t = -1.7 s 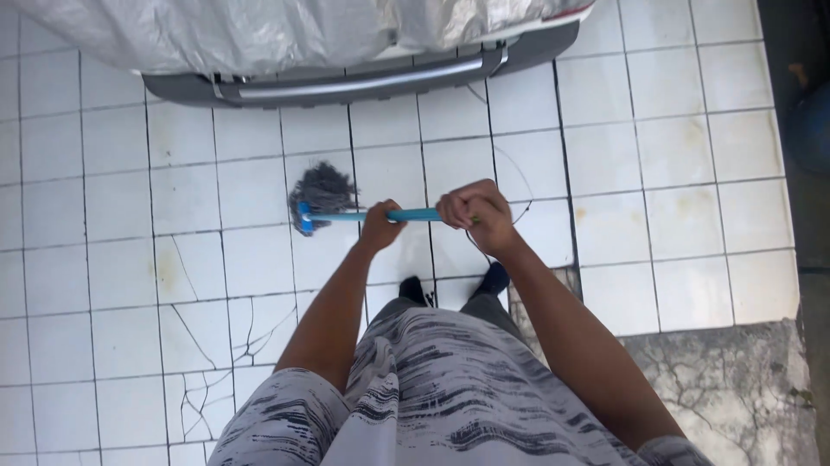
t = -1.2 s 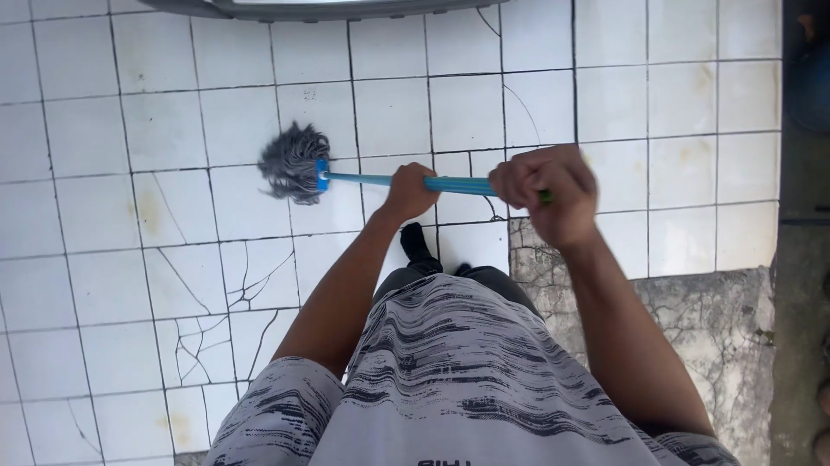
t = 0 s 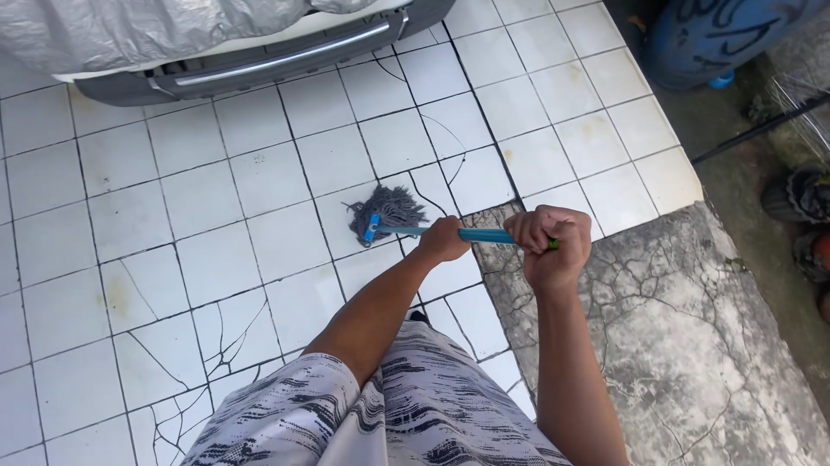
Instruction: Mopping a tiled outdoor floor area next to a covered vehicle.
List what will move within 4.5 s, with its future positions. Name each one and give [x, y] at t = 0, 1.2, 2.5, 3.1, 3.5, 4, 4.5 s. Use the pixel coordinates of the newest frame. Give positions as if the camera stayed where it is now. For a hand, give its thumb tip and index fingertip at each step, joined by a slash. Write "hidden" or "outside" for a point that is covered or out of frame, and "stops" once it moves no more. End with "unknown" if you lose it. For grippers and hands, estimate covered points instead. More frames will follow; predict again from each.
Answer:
string mop with blue handle: [412, 230] [42, 344] [112, 131] [303, 59] [217, 47] [39, 87] [43, 65]
left hand: [469, 243]/[464, 239] [154, 297]/[152, 300] [211, 135]/[206, 153] [376, 100]/[368, 111] [314, 84]/[307, 94] [151, 110]/[152, 116] [158, 93]/[157, 106]
right hand: [554, 220]/[547, 247] [39, 316]/[62, 319] [115, 87]/[130, 94] [305, 29]/[310, 40] outside outside/[57, 7] outside

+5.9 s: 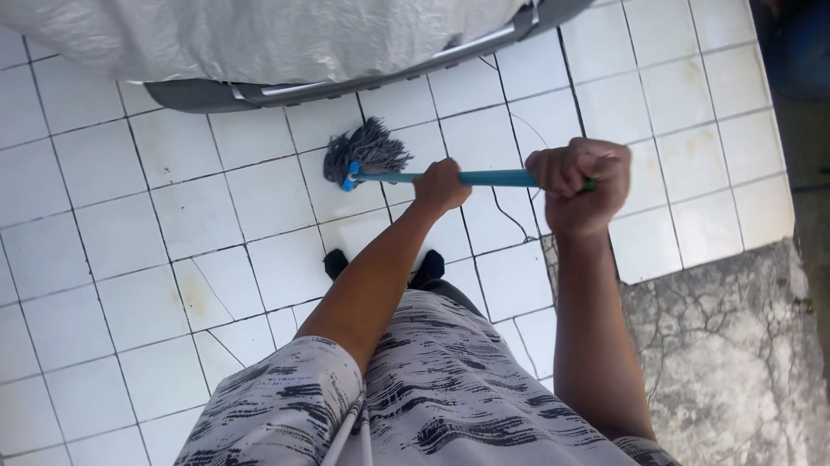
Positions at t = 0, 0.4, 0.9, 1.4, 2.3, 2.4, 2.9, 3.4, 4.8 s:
string mop with blue handle: [405, 177] [235, 219] [117, 265] [213, 217] [228, 180] [183, 169] outside outside outside
left hand: [470, 183]/[457, 177] [304, 212]/[301, 205] [218, 232]/[215, 244] [321, 198]/[308, 216] [320, 185]/[320, 189] [283, 173]/[282, 177] [97, 145]/[96, 160] [75, 192]/[74, 207] outside
right hand: [587, 157]/[585, 188] [309, 192]/[325, 212] [148, 239]/[171, 250] [237, 221]/[247, 254] [313, 166]/[323, 203] [240, 154]/[258, 184] outside outside outside

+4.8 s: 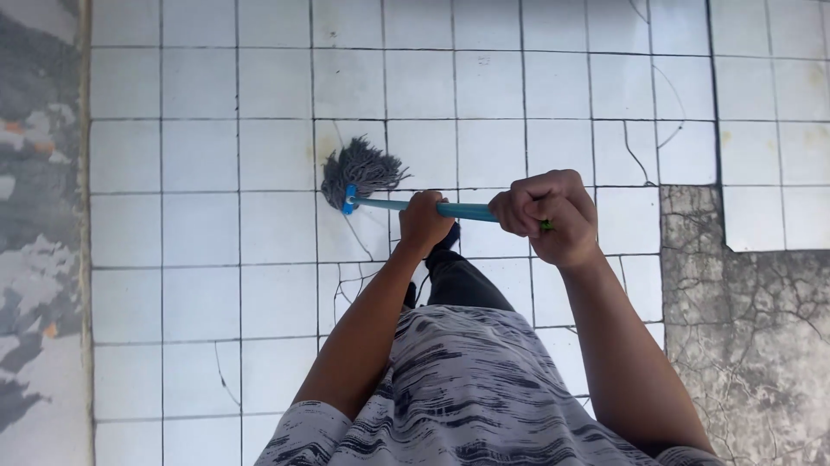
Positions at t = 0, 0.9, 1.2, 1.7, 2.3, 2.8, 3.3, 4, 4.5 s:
string mop with blue handle: [393, 205] [673, 267] [677, 303] [483, 342] [503, 404] outside [742, 457] [632, 247] [672, 200]
left hand: [449, 201]/[443, 210] [683, 277]/[666, 286] [688, 310]/[674, 311] [508, 319]/[502, 313] [524, 359]/[517, 351] [706, 434]/[689, 440] [679, 394]/[675, 386] [612, 243]/[604, 242] [651, 220]/[649, 216]
right hand: [540, 210]/[549, 223] outside outside [666, 413]/[668, 424] outside outside outside [785, 319]/[781, 322] outside

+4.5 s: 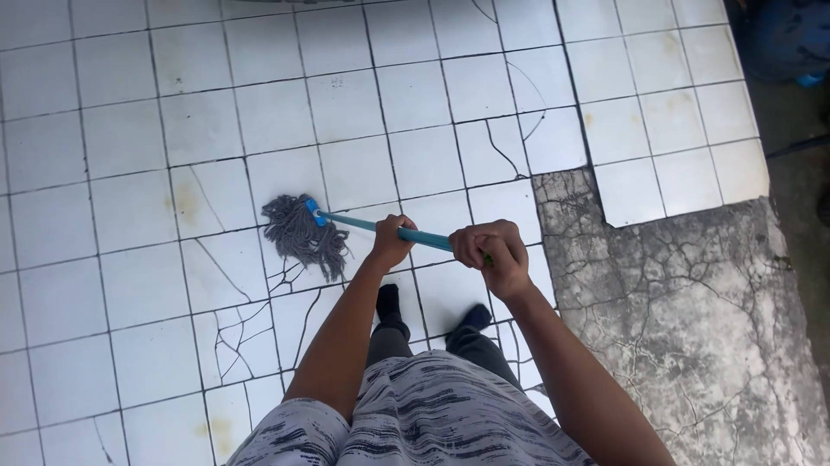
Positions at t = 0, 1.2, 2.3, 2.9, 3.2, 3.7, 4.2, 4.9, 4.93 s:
string mop with blue handle: [368, 225] [678, 301] [659, 454] outside outside outside outside outside outside
left hand: [417, 235]/[412, 232] [676, 318]/[674, 314] [641, 407]/[661, 392] [752, 441]/[747, 437] [738, 449]/[735, 441] [616, 447]/[611, 435] outside [527, 420]/[524, 410] [523, 416]/[520, 408]
right hand: [481, 245]/[487, 266] outside outside outside outside outside outside outside outside

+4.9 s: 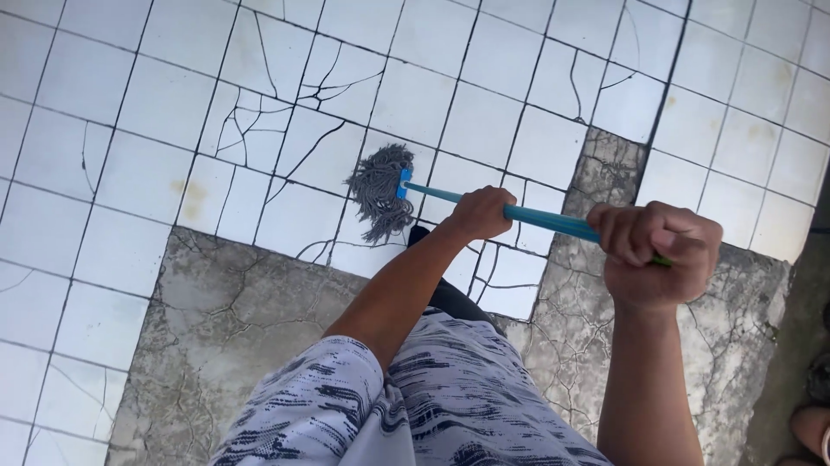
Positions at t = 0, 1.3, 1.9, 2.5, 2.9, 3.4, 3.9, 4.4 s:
string mop with blue handle: [450, 195] outside [342, 35] [353, 60] outside outside outside outside
left hand: [506, 217]/[506, 212] [228, 40]/[229, 31] [415, 109]/[421, 109] [424, 129]/[422, 135] [298, 57]/[299, 57] outside outside outside
right hand: [660, 234]/[648, 262] outside outside outside/[443, 41] outside outside outside outside

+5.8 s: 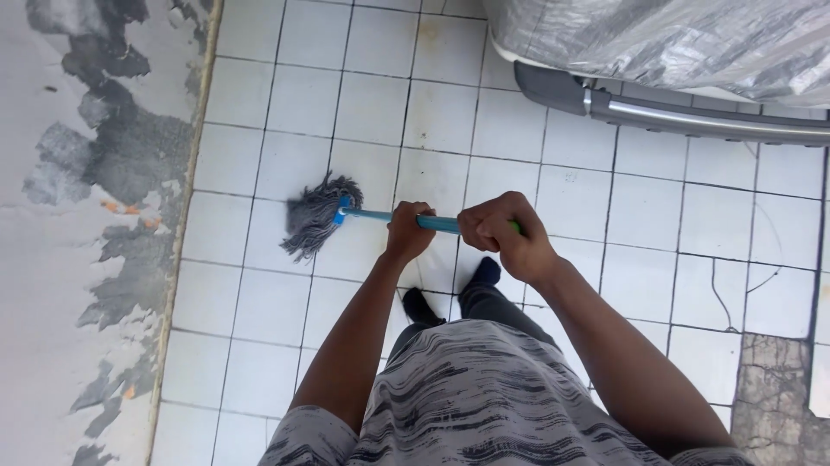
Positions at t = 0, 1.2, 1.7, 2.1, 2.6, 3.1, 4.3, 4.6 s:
string mop with blue handle: [383, 215] [561, 84] [366, 63] [344, 105] [531, 250] [472, 289] [571, 250] [753, 239]
left hand: [432, 216]/[430, 221] [590, 144]/[569, 149] [433, 108]/[422, 115] [405, 129]/[396, 140] [562, 279]/[549, 277] [536, 300]/[519, 309] [609, 279]/[587, 283] [781, 280]/[744, 287]
right hand: [482, 232]/[506, 244] [656, 115]/[650, 140] [464, 39]/[471, 60] [418, 101]/[431, 124] [558, 289]/[559, 318] [614, 383]/[605, 421] [721, 341]/[729, 380] outside

